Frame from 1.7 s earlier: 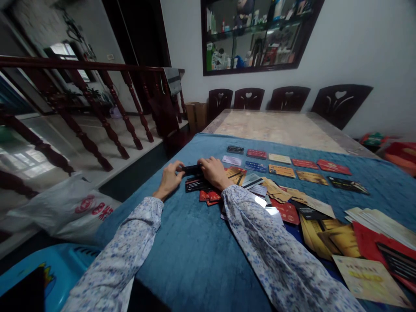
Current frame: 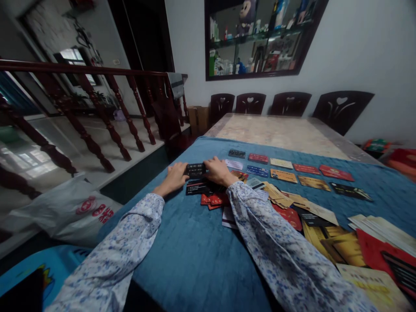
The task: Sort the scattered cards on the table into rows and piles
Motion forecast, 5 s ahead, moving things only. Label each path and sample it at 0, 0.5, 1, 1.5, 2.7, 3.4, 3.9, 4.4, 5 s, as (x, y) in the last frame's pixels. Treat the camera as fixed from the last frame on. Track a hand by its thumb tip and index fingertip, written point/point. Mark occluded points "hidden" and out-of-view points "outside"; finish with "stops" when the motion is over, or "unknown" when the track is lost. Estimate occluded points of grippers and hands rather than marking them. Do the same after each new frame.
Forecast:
black card with white print: (196, 170) (206, 165) (219, 157) (231, 152) (238, 152) stops
left hand: (187, 177)/(190, 168) (197, 170)/(199, 165) (210, 162)/(212, 157) (222, 157)/(224, 153) (228, 158)/(231, 155) (229, 157)/(231, 156) (225, 156)/(230, 152) (214, 157)/(218, 155) (196, 173)/(200, 172)
right hand: (205, 175)/(204, 168) (214, 170)/(215, 165) (226, 163)/(228, 159) (238, 158)/(239, 156) (244, 158)/(245, 156) unknown

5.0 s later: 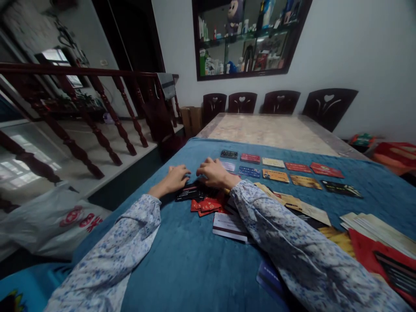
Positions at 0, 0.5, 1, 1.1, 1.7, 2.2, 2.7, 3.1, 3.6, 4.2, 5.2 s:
black card with white print: (192, 191) (186, 189) (187, 191) (188, 191) (189, 188) (190, 181) (191, 177) stops
left hand: (187, 177)/(192, 175) (181, 194)/(184, 189) (182, 200)/(185, 194) (182, 200)/(185, 195) (179, 188)/(183, 191) (181, 182)/(184, 186) (184, 179)/(190, 178) (185, 177)/(190, 177) (185, 177)/(185, 176) (181, 177)/(184, 171) (179, 178)/(183, 174)
right hand: (201, 180)/(197, 177) (195, 193)/(194, 186) (194, 197)/(194, 189) (194, 197)/(194, 190) (194, 191)/(194, 186) (200, 182)/(200, 185) (198, 177)/(197, 178) (198, 177)/(194, 175) (201, 178)/(198, 178) (202, 173)/(200, 174) (201, 173)/(197, 169)

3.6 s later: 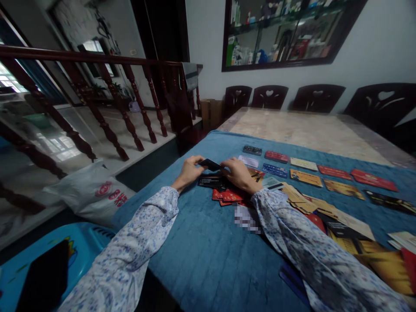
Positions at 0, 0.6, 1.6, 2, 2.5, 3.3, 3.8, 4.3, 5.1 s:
black card with white print: (211, 165) (211, 164) (210, 165) (210, 164) (210, 163) (211, 162) (217, 159) (225, 157) (246, 147)
left hand: (206, 166)/(206, 165) (202, 165)/(205, 161) (199, 166)/(204, 163) (198, 168)/(204, 161) (198, 169)/(205, 157) (200, 168)/(206, 158) (204, 164)/(210, 158) (213, 161)/(217, 157) (234, 150)/(238, 148)
right hand: (221, 169)/(218, 168) (223, 164)/(220, 165) (222, 163)/(218, 160) (223, 167)/(218, 159) (222, 169)/(217, 159) (221, 169)/(219, 160) (225, 167)/(226, 161) (232, 165)/(234, 161) (254, 155)/(254, 152)

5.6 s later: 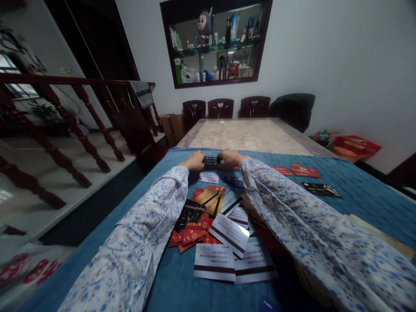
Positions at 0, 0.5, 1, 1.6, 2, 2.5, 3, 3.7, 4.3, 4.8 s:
pale lavender card with magnetic stripe: (215, 262) (215, 262) (215, 262) (215, 262) (215, 262) (215, 262) (215, 262) (215, 262) (212, 256) (216, 251)
left hand: (202, 165)/(205, 162) (202, 167)/(205, 164) (203, 168)/(205, 166) (203, 168)/(206, 164) (201, 169)/(205, 162) (198, 175)/(202, 170) (204, 190)/(210, 187) (205, 211)/(212, 210) (206, 275)/(214, 248) (208, 261)/(215, 259)
right hand: (218, 166)/(218, 162) (220, 167)/(219, 164) (219, 168)/(219, 164) (220, 168)/(220, 165) (218, 167)/(220, 163) (223, 167)/(220, 167) (226, 184)/(221, 181) (228, 205)/(221, 201) (221, 260)/(215, 241) (228, 265)/(218, 246)

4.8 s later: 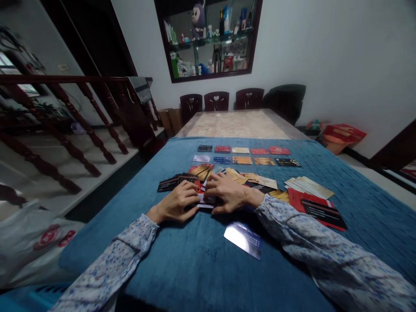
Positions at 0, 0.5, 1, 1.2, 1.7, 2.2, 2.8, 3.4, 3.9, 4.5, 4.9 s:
pale lavender card with magnetic stripe: (204, 201) (205, 183) (206, 180) (207, 179) (208, 177) (210, 176) (207, 173) (204, 173) (200, 168) (199, 158) (200, 155)
left hand: (197, 206)/(203, 205) (194, 189)/(202, 185) (195, 183)/(203, 177) (197, 181)/(204, 175) (197, 181)/(206, 170) (198, 179)/(206, 169) (197, 181)/(202, 168) (197, 182)/(201, 170) (193, 176)/(198, 166) (192, 165)/(195, 158) (193, 163)/(197, 158)
right hand: (212, 210)/(206, 200) (212, 190)/(204, 189) (214, 179)/(211, 178) (217, 178)/(212, 175) (218, 177)/(213, 169) (218, 179)/(213, 168) (213, 182)/(214, 168) (214, 182)/(214, 170) (209, 177)/(211, 171) (207, 165)/(210, 160) (208, 163)/(210, 159)

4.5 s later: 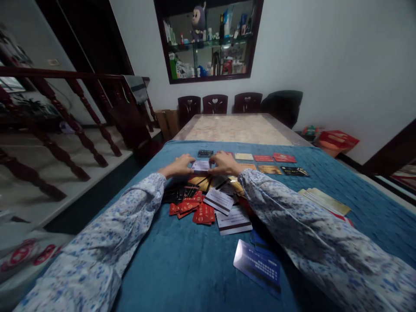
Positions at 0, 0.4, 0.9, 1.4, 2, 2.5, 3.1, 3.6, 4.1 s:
left hand: (191, 171)/(195, 164) (193, 169)/(197, 164) (192, 169)/(195, 168) (192, 169)/(196, 167) (192, 167)/(197, 162) (201, 175)/(206, 171) (216, 182)/(213, 189) (217, 184)/(217, 191) (217, 184)/(221, 190)
right hand: (209, 172)/(211, 167) (210, 170)/(212, 165) (210, 170)/(210, 165) (210, 169)/(210, 166) (212, 167)/(211, 161) (222, 170)/(218, 167) (232, 181)/(220, 179) (234, 184)/(220, 184) (234, 184)/(221, 183)

